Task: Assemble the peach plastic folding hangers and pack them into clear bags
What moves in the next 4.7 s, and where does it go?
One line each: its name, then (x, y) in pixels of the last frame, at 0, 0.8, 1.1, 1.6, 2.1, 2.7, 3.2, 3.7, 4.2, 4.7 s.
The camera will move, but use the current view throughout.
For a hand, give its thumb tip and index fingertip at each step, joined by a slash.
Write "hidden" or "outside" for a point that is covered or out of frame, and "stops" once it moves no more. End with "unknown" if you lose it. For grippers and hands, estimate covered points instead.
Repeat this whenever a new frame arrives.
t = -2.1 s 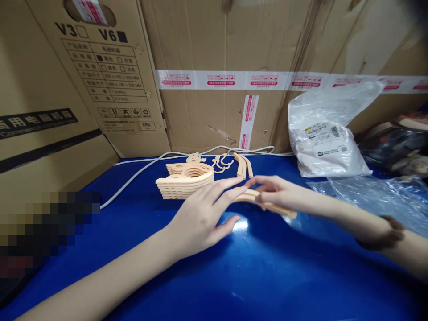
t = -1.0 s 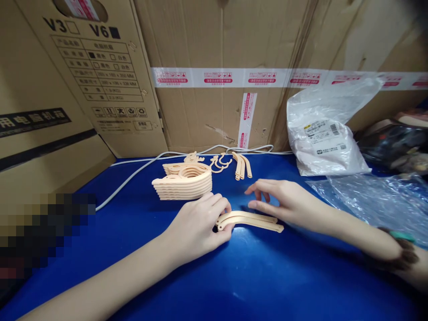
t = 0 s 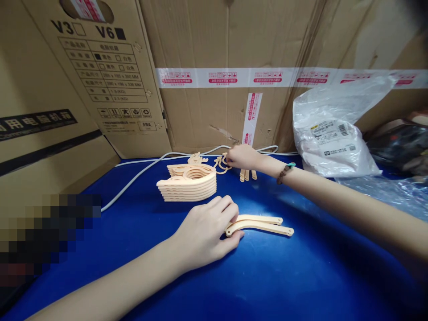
peach hanger arm: (261, 226) (279, 237) (240, 222) (203, 220) (208, 223) (212, 218) (212, 219) (212, 215) (210, 216) (219, 214)
peach hanger arm: (255, 218) (263, 227) stops
peach hanger hook: (225, 160) (281, 204) (286, 203) (280, 210) (266, 207) (263, 201) (262, 197) (258, 198) (264, 193) (261, 196)
left hand: (240, 231)/(232, 227) (244, 211)/(239, 217) (236, 197)/(233, 200) (242, 224)/(227, 224) (253, 238)/(227, 231) (246, 214)/(228, 224) (243, 221)/(237, 206) (241, 218)/(233, 225) (237, 215)/(230, 220) (247, 218)/(239, 221)
right hand: (226, 164)/(224, 157) (261, 190)/(268, 190) (264, 188)/(271, 188) (259, 192)/(269, 196) (253, 202)/(260, 198) (257, 197)/(251, 181) (256, 198)/(250, 198) (253, 200)/(250, 196) (258, 194)/(259, 190) (256, 198)/(251, 187)

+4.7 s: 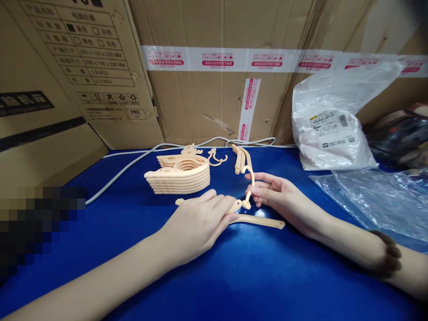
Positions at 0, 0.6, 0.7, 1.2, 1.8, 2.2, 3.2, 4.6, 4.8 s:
peach hanger arm: (209, 208) (207, 208) (206, 208) (204, 210) (204, 212) (214, 222) (199, 238) stops
peach hanger hook: (251, 186) (252, 188) (253, 188) (254, 188) (252, 189) (250, 194) (232, 189) stops
left hand: (238, 212)/(231, 215) (240, 217)/(230, 218) (241, 218)/(229, 217) (239, 218)/(228, 214) (238, 216)/(229, 219) (243, 221)/(238, 228) (237, 212)/(233, 211) stops
right hand: (249, 190)/(245, 179) (249, 191)/(248, 183) (249, 192)/(250, 184) (251, 189)/(254, 182) (250, 191)/(250, 176) (249, 205)/(246, 183) (253, 216)/(241, 219) (252, 218)/(272, 236) (249, 218)/(283, 226)

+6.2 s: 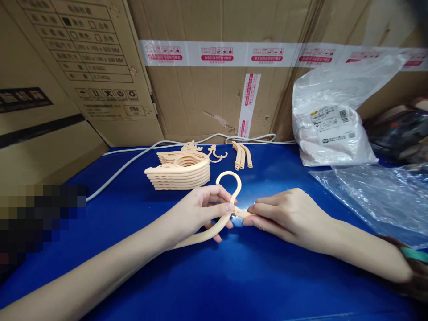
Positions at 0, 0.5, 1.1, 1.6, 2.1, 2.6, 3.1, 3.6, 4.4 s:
peach hanger arm: (202, 236) (205, 234) (208, 235) (199, 218) (197, 212) (198, 212) (240, 230) (244, 215) (250, 212)
peach hanger arm: (255, 216) (256, 218) (257, 218) (264, 216) (265, 205) (262, 193) (247, 183) (251, 179) (246, 182)
peach hanger hook: (235, 186) (239, 188) (243, 191) (250, 192) (242, 191) (240, 192) (236, 192) (246, 189) (245, 192)
left hand: (241, 207)/(235, 208) (244, 209)/(238, 211) (246, 211)/(244, 214) (237, 222)/(223, 231) (232, 219)/(218, 226) (236, 220)/(220, 228) (242, 237)/(238, 223) (232, 219)/(231, 217) (200, 127)/(201, 130)
right hand: (247, 220)/(261, 225) (246, 221)/(261, 227) (246, 219)/(267, 229) (248, 223)/(258, 221) (258, 203)/(256, 201) (253, 214)/(242, 207) (253, 202)/(254, 205) (259, 191)/(256, 193) (254, 198)/(247, 197)

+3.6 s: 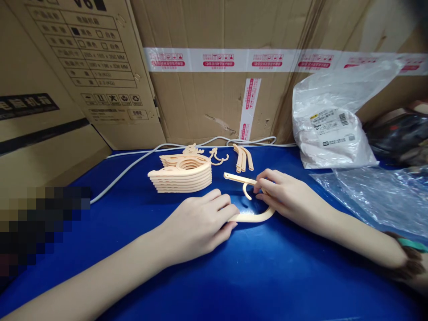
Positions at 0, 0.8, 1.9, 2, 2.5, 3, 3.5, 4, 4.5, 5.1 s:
peach hanger arm: (246, 218) (252, 215) (245, 214) (246, 213) (251, 217) (257, 211) (258, 210) (260, 212) stops
peach hanger arm: (252, 182) (248, 185) (251, 183) (254, 184) (260, 181) (263, 177) (261, 174) (260, 174) (260, 177) (258, 180)
peach hanger hook: (247, 192) (247, 195) (246, 192) (248, 193) (254, 194) (257, 189) (256, 187) (255, 188) (255, 190) (253, 193)
small peach hanger clip: hidden hidden (187, 143) (187, 141) (206, 102) (219, 204) (227, 209) (226, 211) (228, 213) (229, 215)
left hand: (234, 222)/(233, 220) (203, 131)/(204, 134) (192, 139)/(187, 141) (192, 135)/(187, 137) (206, 109)/(206, 109) (227, 204)/(211, 213) (230, 207)/(218, 225) (237, 222)/(219, 222) (234, 220)/(218, 219) (234, 218)/(220, 220)
right hand: (260, 194)/(258, 196) (256, 201)/(249, 200) (248, 214)/(249, 221) (249, 215)/(249, 222) (251, 222)/(251, 225) (252, 217)/(247, 211) (251, 216)/(240, 210) (250, 219)/(239, 210) (250, 219)/(240, 212) (250, 220)/(235, 211)

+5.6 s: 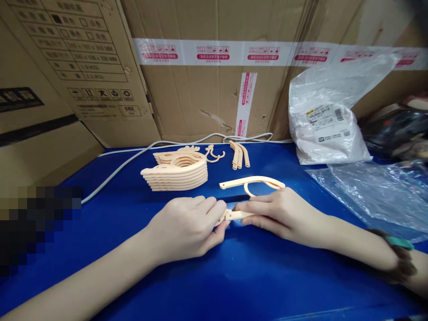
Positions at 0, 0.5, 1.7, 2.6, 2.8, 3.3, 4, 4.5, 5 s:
peach hanger arm: (255, 213) (253, 215) (247, 204) (249, 222) (248, 223) (247, 223) (244, 226) (244, 226) (245, 221)
peach hanger arm: (253, 179) (253, 177) (245, 178) (250, 176) (252, 176) (255, 173) (257, 172) (256, 174) (252, 182)
peach hanger hook: (249, 191) (248, 189) (243, 190) (243, 187) (245, 186) (249, 179) (251, 178) (250, 179) (244, 190)
small peach hanger clip: (221, 217) (219, 220) (213, 210) (197, 195) (224, 188) (238, 204) (237, 207) (231, 218) (231, 211)
left hand: (225, 218)/(216, 221) (222, 219)/(212, 226) (214, 208)/(208, 215) (215, 229)/(214, 235) (216, 222)/(225, 226) (215, 213)/(227, 223) (214, 212)/(224, 225) (229, 236)/(230, 218) (223, 217)/(229, 213)
right hand: (246, 221)/(231, 214) (245, 221)/(232, 213) (262, 181)/(259, 182) (258, 189)/(250, 187) (260, 189)/(251, 187) (258, 190)/(252, 183) (261, 187)/(255, 185) (260, 188)/(255, 188) (257, 194)/(248, 193)

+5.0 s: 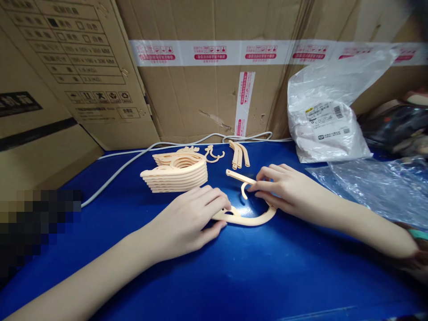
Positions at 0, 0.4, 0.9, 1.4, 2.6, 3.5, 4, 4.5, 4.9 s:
peach hanger arm: (246, 221) (245, 223) (216, 220) (219, 209) (218, 199) (218, 196) (219, 196) (217, 197) (220, 193)
peach hanger arm: (252, 182) (251, 197) (241, 231) (231, 233) (229, 229) (230, 224) (230, 225) (231, 226) (227, 218)
peach hanger hook: (244, 190) (241, 205) (229, 216) (230, 216) (224, 216) hidden hidden hidden hidden
small peach hanger clip: (231, 211) (232, 199) (231, 205) (232, 207) (229, 201) hidden hidden hidden hidden
small peach hanger clip: hidden hidden hidden hidden hidden (194, 147) (198, 137) (271, 157) (256, 196)
left hand: (224, 217)/(230, 213) (221, 209)/(225, 211) (225, 212)/(219, 208) (222, 212)/(219, 206) (205, 203)/(207, 209) (240, 238)/(249, 213) (236, 232)/(254, 214) (232, 231)/(236, 228) (229, 220)/(232, 221)
right hand: (258, 194)/(249, 193) (254, 212)/(252, 211) (245, 239)/(245, 242) (248, 213)/(250, 212) (249, 199)/(246, 197) (193, 147)/(195, 149) (201, 138)/(203, 137) (262, 143)/(261, 153) (245, 203)/(247, 207)

